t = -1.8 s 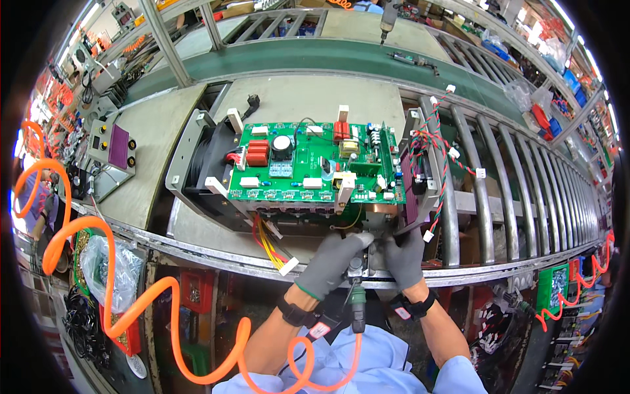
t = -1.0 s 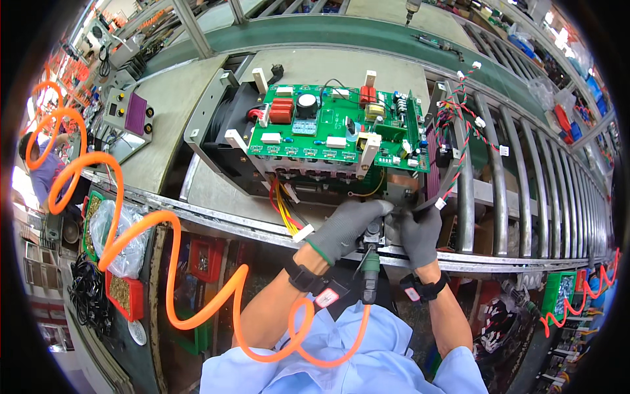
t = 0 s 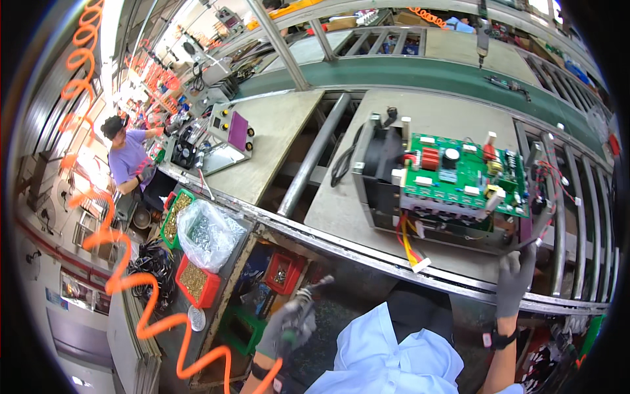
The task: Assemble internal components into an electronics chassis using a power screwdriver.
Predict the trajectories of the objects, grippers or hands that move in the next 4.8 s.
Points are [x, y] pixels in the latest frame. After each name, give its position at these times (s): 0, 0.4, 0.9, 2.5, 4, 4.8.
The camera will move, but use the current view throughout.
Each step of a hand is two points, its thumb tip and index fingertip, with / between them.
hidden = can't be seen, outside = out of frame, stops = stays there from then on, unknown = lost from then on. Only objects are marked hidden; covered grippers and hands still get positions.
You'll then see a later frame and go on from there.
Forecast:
chassis with green circuit board: [453, 185] [486, 193] [497, 200] hidden hidden hidden
beige pallet board: [423, 123] [431, 176] [439, 171] hidden hidden hidden
power screwdriver with orange hose: [300, 307] [274, 247] [260, 232] [246, 227] stops
metal chassis with fan and purple panel: [215, 146] [215, 146] [215, 146] [214, 151] [392, 173] [394, 214]
beige pallet board: [258, 138] [258, 138] [258, 138] [260, 136] [395, 151] [395, 151]
left hand: [290, 303]/[305, 303] [269, 238]/[276, 236] [255, 238]/[279, 234] [285, 185]/[265, 188] [341, 193]/[335, 182] [354, 244]/[344, 237]
right hand: [506, 259]/[522, 243] [381, 292]/[387, 272] [333, 250]/[338, 230] [535, 263]/[540, 252] [458, 205]/[465, 196] [494, 246]/[501, 231]

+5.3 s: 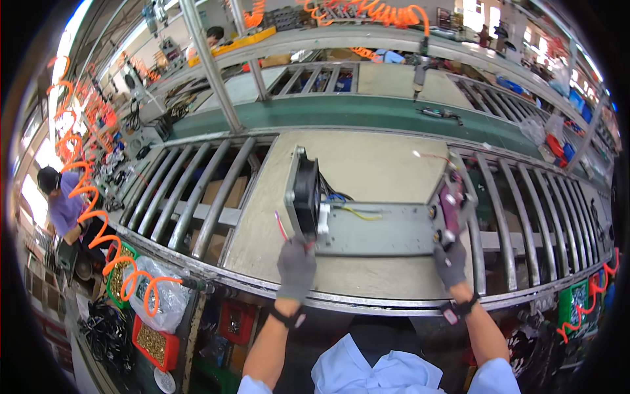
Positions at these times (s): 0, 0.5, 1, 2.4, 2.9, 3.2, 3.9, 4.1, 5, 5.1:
metal chassis with fan and purple panel: [377, 227] [377, 253] [387, 252] [398, 271] [390, 253] [378, 252] [382, 258] [379, 263] [389, 289] [388, 288]
left hand: [308, 250]/[306, 242] [315, 285]/[311, 279] [320, 280]/[317, 272] [323, 241]/[319, 236] [320, 234]/[312, 240] [297, 239]/[301, 241] [307, 252]/[302, 230] [330, 266]/[321, 241] [339, 282]/[320, 267] [341, 282]/[322, 265]
right hand: [439, 246]/[443, 233] [446, 265]/[453, 250] [454, 267]/[462, 253] [476, 284]/[486, 268] [467, 226]/[472, 218] [462, 222]/[465, 221] [436, 257]/[442, 237] [426, 268]/[428, 243] [365, 263]/[362, 267] [359, 262]/[361, 266]

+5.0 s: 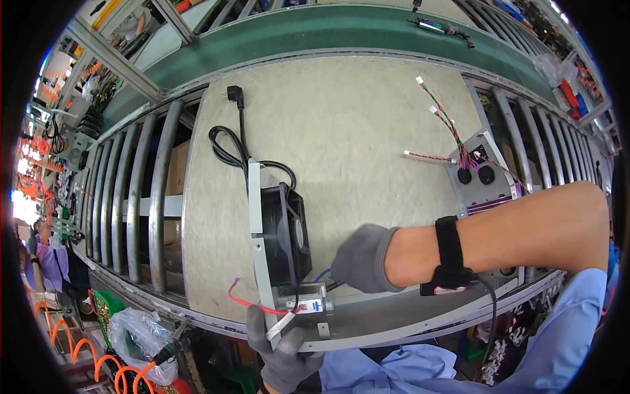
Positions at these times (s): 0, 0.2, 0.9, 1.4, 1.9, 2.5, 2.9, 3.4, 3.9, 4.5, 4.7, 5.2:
metal chassis with fan and purple panel: [394, 313] [394, 313] [385, 285] [402, 285] stops
power screwdriver with red hose: hidden hidden hidden hidden hidden hidden hidden [538, 281] [534, 311] [457, 297] [459, 293] [454, 303]
left hand: [327, 340]/[296, 327] [330, 337]/[298, 327] [306, 354]/[274, 342] [172, 387]/[165, 384] [166, 374]/[164, 372] [178, 393]/[176, 388] [404, 301]/[404, 295] [393, 298]/[393, 290] [393, 304]/[391, 297] [298, 337]/[295, 332] [201, 384]/[201, 380] [170, 389]/[169, 384]
right hand: [358, 282]/[355, 281] [350, 280]/[353, 279] [399, 288]/[388, 254] [425, 273]/[432, 252] [440, 272]/[444, 251] [459, 275]/[475, 257] [513, 291]/[526, 277] [535, 296]/[548, 278] [535, 338]/[543, 326] [463, 336]/[465, 326] [466, 332]/[466, 319] [455, 343]/[454, 328]

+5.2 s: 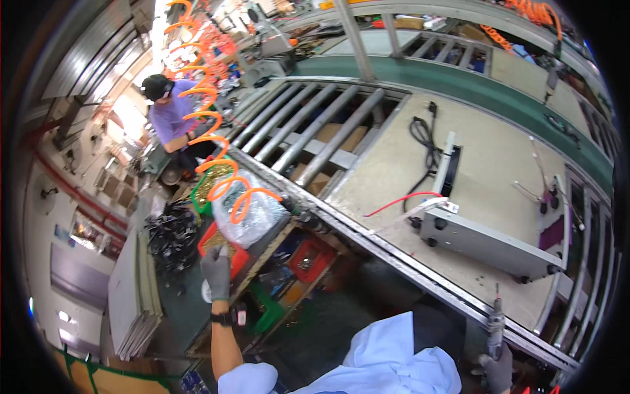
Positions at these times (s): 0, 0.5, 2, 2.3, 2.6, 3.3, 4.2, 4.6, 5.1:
power screwdriver with red hose: [495, 330] [436, 329] [443, 319] [445, 324] [448, 323] [459, 329] [492, 339] [501, 335] [494, 342]
left hand: [226, 250]/[228, 248] [408, 272]/[413, 275] [242, 210]/[239, 209] [243, 216]/[240, 214] [238, 205]/[236, 203] [236, 219]/[235, 218] [467, 265]/[471, 260] outside outside
right hand: [483, 354]/[486, 348] [423, 359]/[443, 342] [433, 349]/[444, 337] [435, 351]/[448, 336] [433, 355]/[450, 342] [442, 357]/[458, 341] [470, 363]/[481, 358] [462, 362]/[472, 358] [472, 363]/[482, 354]

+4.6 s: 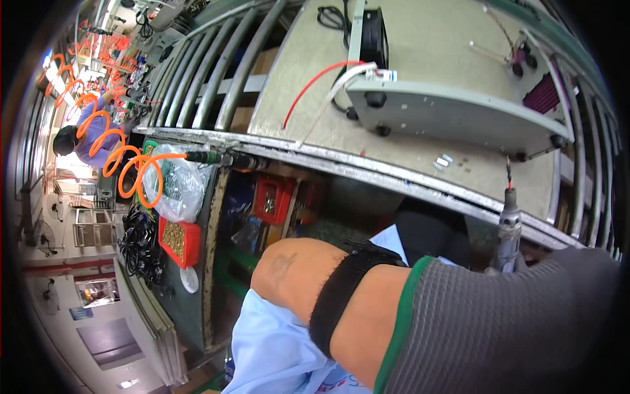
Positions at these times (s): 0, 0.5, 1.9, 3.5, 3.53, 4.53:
power screwdriver with red hose: [509, 231] [504, 241] [485, 226] [496, 218] [498, 223] [455, 245]
left hand: [507, 344]/[521, 340] [489, 353]/[497, 346] [475, 78]/[472, 82] [514, 92]/[505, 85] [510, 103]/[502, 94] [448, 164]/[446, 173]
right hand: [471, 273]/[482, 264] [484, 272]/[492, 257] [465, 266]/[473, 255] [479, 255]/[478, 252] [480, 258]/[479, 254] [443, 284]/[448, 269]

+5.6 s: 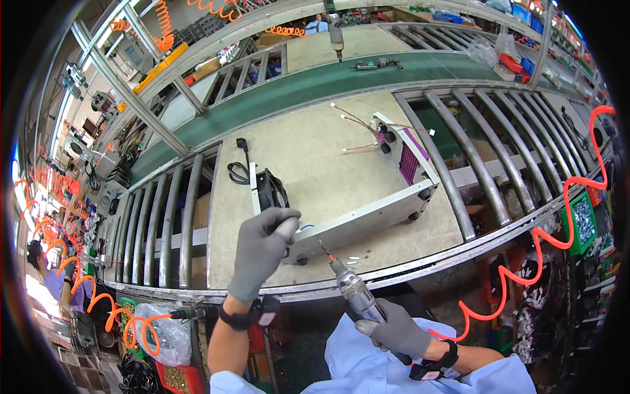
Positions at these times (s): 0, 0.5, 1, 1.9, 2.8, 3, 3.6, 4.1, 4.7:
power screwdriver with red hose: [357, 295] [349, 295] [345, 295] [410, 296] [391, 309] [388, 311] [383, 311] [403, 295] [373, 294]
left hand: [294, 223]/[299, 218] [317, 224]/[316, 225] [321, 226]/[314, 230] [367, 261]/[364, 258] [353, 261]/[357, 267] [349, 265]/[355, 271] [346, 269]/[353, 274] [347, 272]/[347, 263] [333, 278]/[337, 266]
right hand: [356, 325]/[362, 319] [346, 326]/[352, 324] [343, 323]/[348, 327] [404, 323]/[410, 316] [399, 335]/[401, 323] [394, 338]/[396, 329] [384, 342]/[392, 331] [400, 324]/[408, 317] [371, 320]/[377, 316]

